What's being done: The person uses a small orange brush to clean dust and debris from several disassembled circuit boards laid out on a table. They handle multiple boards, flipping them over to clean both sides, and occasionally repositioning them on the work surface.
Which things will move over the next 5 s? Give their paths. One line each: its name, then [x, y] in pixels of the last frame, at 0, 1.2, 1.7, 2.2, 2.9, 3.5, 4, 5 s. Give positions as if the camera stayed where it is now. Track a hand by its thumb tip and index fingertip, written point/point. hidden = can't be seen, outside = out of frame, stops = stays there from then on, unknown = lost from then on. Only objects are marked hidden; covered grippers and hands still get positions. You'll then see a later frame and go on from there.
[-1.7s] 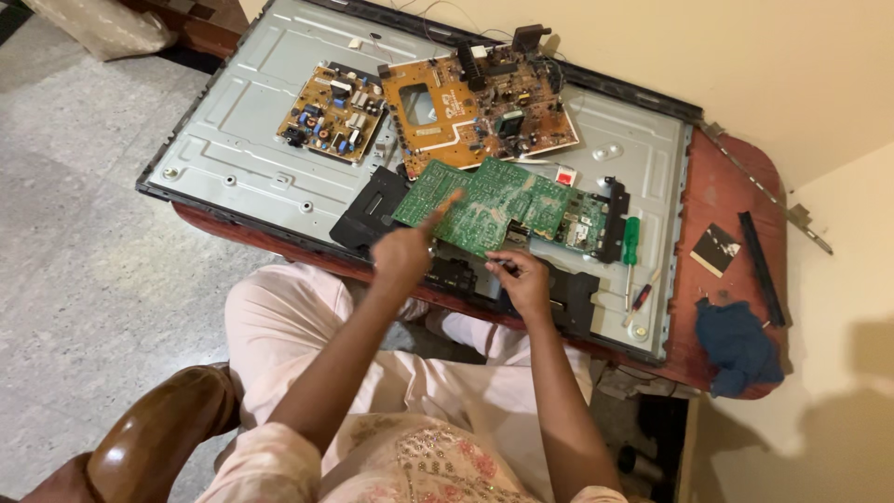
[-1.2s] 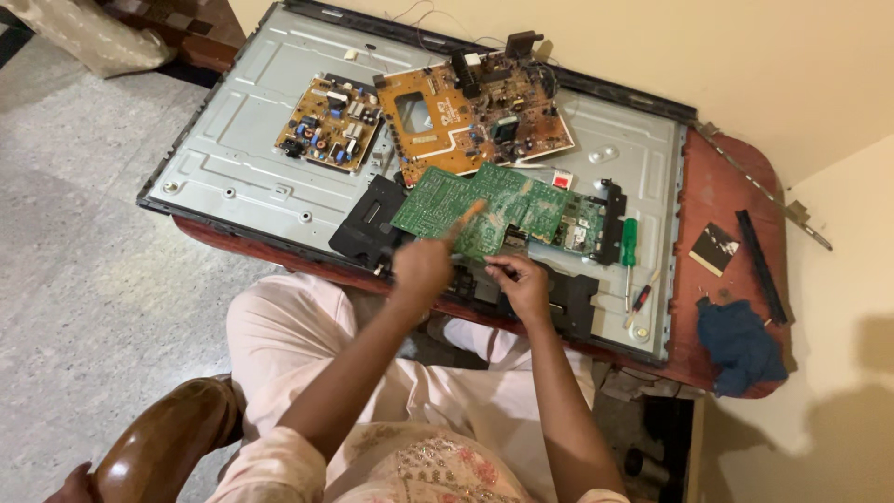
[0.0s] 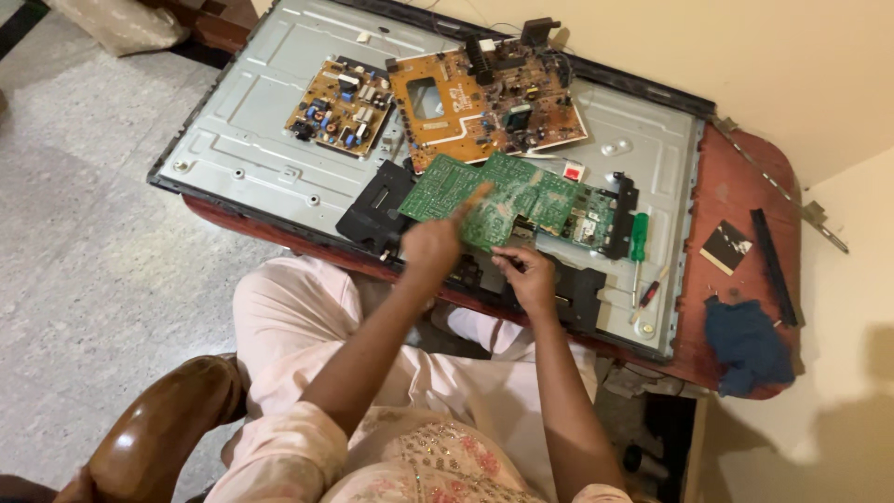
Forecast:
small orange brush: [471, 201] [465, 212] [461, 202] [411, 196] [416, 194] [471, 196] [486, 216] [511, 217]
left hand: [450, 228]/[458, 215] [442, 245]/[456, 218] [447, 226]/[452, 216] [398, 230]/[405, 199] [396, 222]/[410, 195] [448, 219]/[456, 206] [464, 239]/[478, 219] [494, 252]/[494, 230]

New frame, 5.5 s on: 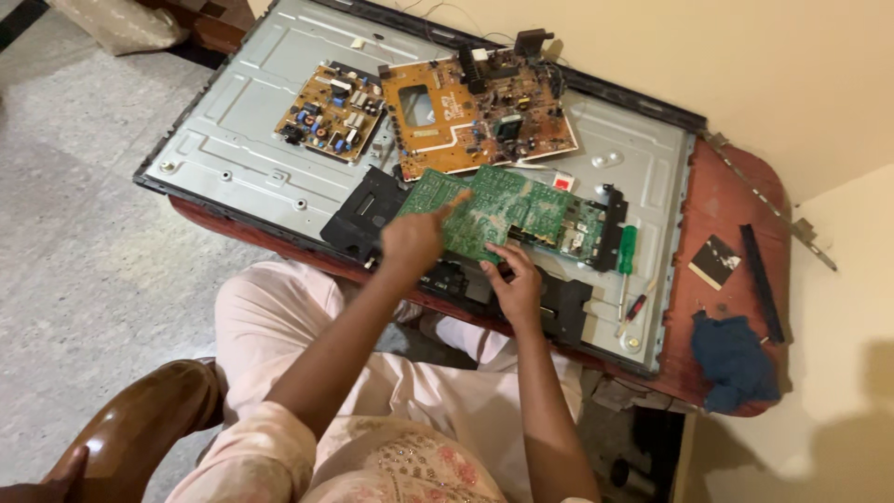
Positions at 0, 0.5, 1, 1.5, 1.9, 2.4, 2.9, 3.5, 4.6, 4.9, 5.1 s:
small orange brush: [453, 204] [425, 199] [511, 216] [437, 194] [515, 220] hidden hidden hidden [571, 272] [592, 267] [593, 271]
small red and black hand tool: [634, 310] [634, 310] [634, 310] [634, 310] [634, 310] [634, 310] [634, 310] [634, 310] [645, 301] stops
left hand: [434, 222]/[448, 208] [408, 220]/[418, 209] [480, 239]/[495, 218] [416, 222]/[431, 198] [500, 231]/[506, 208] [376, 277]/[402, 272] [288, 352]/[320, 341] [294, 380]/[325, 362] [530, 284]/[564, 282] [576, 275]/[587, 275] [565, 278]/[587, 270]
right hand: [484, 264]/[491, 245] [485, 263]/[492, 244] [484, 266]/[493, 250] [483, 265]/[490, 247] [487, 266]/[498, 247] [486, 262]/[501, 239] [478, 261]/[491, 242] [475, 266]/[486, 244] [631, 303]/[650, 293] [639, 308]/[654, 301] [635, 310]/[650, 302]

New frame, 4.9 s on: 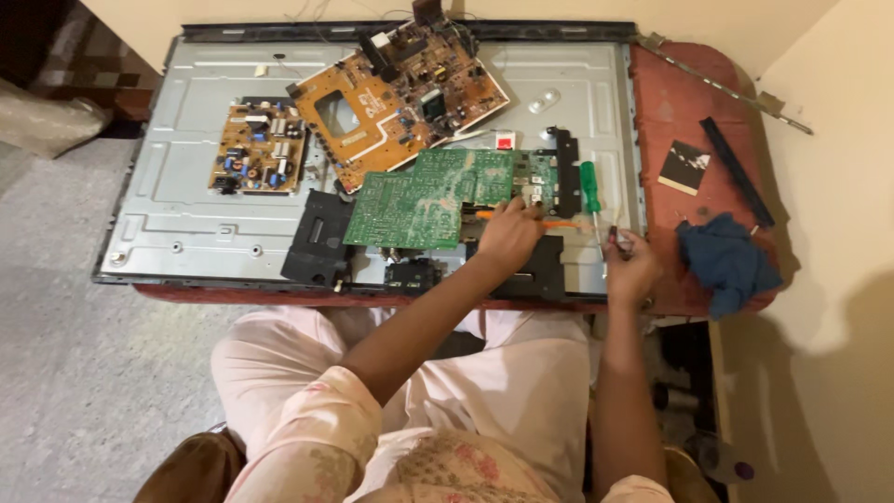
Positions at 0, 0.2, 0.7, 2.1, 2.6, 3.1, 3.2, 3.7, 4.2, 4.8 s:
small orange brush: [545, 222] [541, 230] [507, 231] stops
small red and black hand tool: [617, 239] [614, 242] [616, 230] hidden hidden hidden hidden [435, 224] [389, 216] [361, 217]
left hand: [529, 236]/[541, 232] [514, 246]/[533, 231] [250, 346]/[237, 322] [404, 292]/[409, 247] [404, 293]/[414, 253] [401, 295]/[412, 253] [400, 294]/[411, 252] [418, 270]/[405, 230] [395, 227]/[396, 214] [359, 226]/[363, 217]
right hand: [609, 244]/[621, 232] [605, 248]/[617, 235] [617, 249]/[626, 232] [414, 252]/[403, 239] [422, 258]/[407, 242] [419, 250]/[405, 231] [418, 249]/[411, 229] [446, 214]/[440, 212] [428, 230]/[427, 215] [416, 265]/[413, 244]

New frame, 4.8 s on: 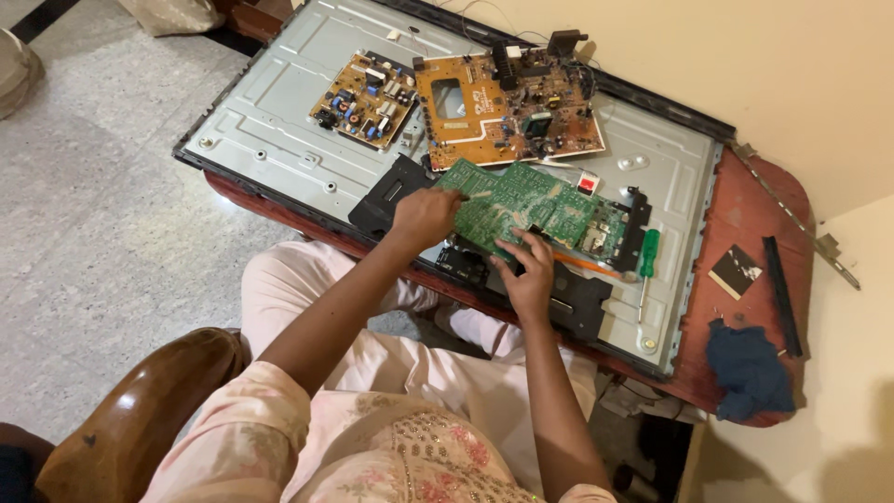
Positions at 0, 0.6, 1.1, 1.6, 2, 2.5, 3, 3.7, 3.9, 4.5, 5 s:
small red and black hand tool: [468, 197] [464, 211] [468, 209] [473, 208] hidden hidden hidden hidden hidden hidden [465, 215]
left hand: [455, 205]/[459, 200] [450, 226]/[452, 220] [466, 228]/[466, 228] [462, 219]/[461, 220] [465, 215]/[464, 216] [460, 214]/[459, 217] [459, 217]/[457, 217] [467, 210]/[465, 210] [459, 224]/[456, 222] stops

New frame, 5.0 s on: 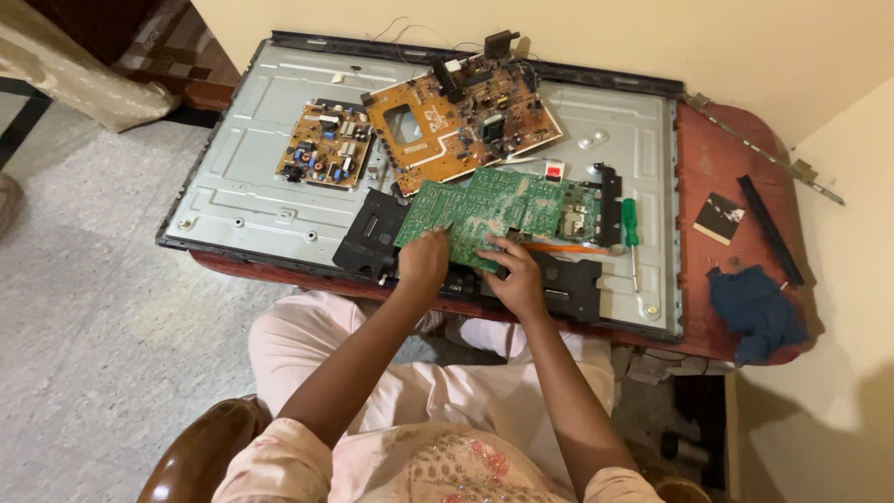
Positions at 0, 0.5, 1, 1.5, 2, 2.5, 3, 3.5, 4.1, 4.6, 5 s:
right hand: [482, 271]/[480, 250] [482, 271]/[480, 250] [486, 272]/[479, 248] [491, 271]/[483, 250] [482, 272]/[484, 253] [482, 271]/[485, 251] [515, 250]/[524, 239] [502, 257]/[513, 234] stops

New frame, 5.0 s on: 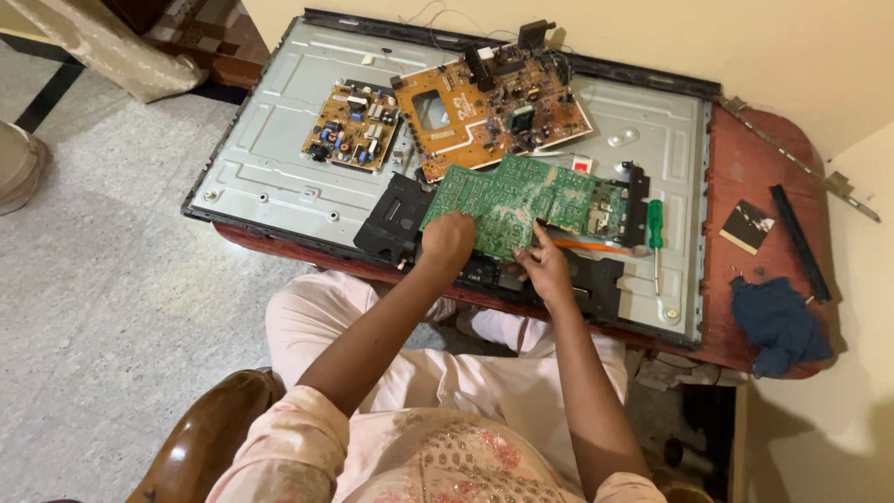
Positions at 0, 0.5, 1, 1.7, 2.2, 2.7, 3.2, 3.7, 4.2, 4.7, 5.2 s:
left hand: [461, 230]/[461, 233] [464, 224]/[463, 227] [468, 221]/[468, 223] [465, 227]/[466, 228] [467, 224]/[467, 225] [474, 213]/[474, 216] [470, 226]/[468, 225] [462, 241]/[463, 241] [458, 246]/[461, 243] [460, 227]/[465, 229] [458, 223]/[461, 227]

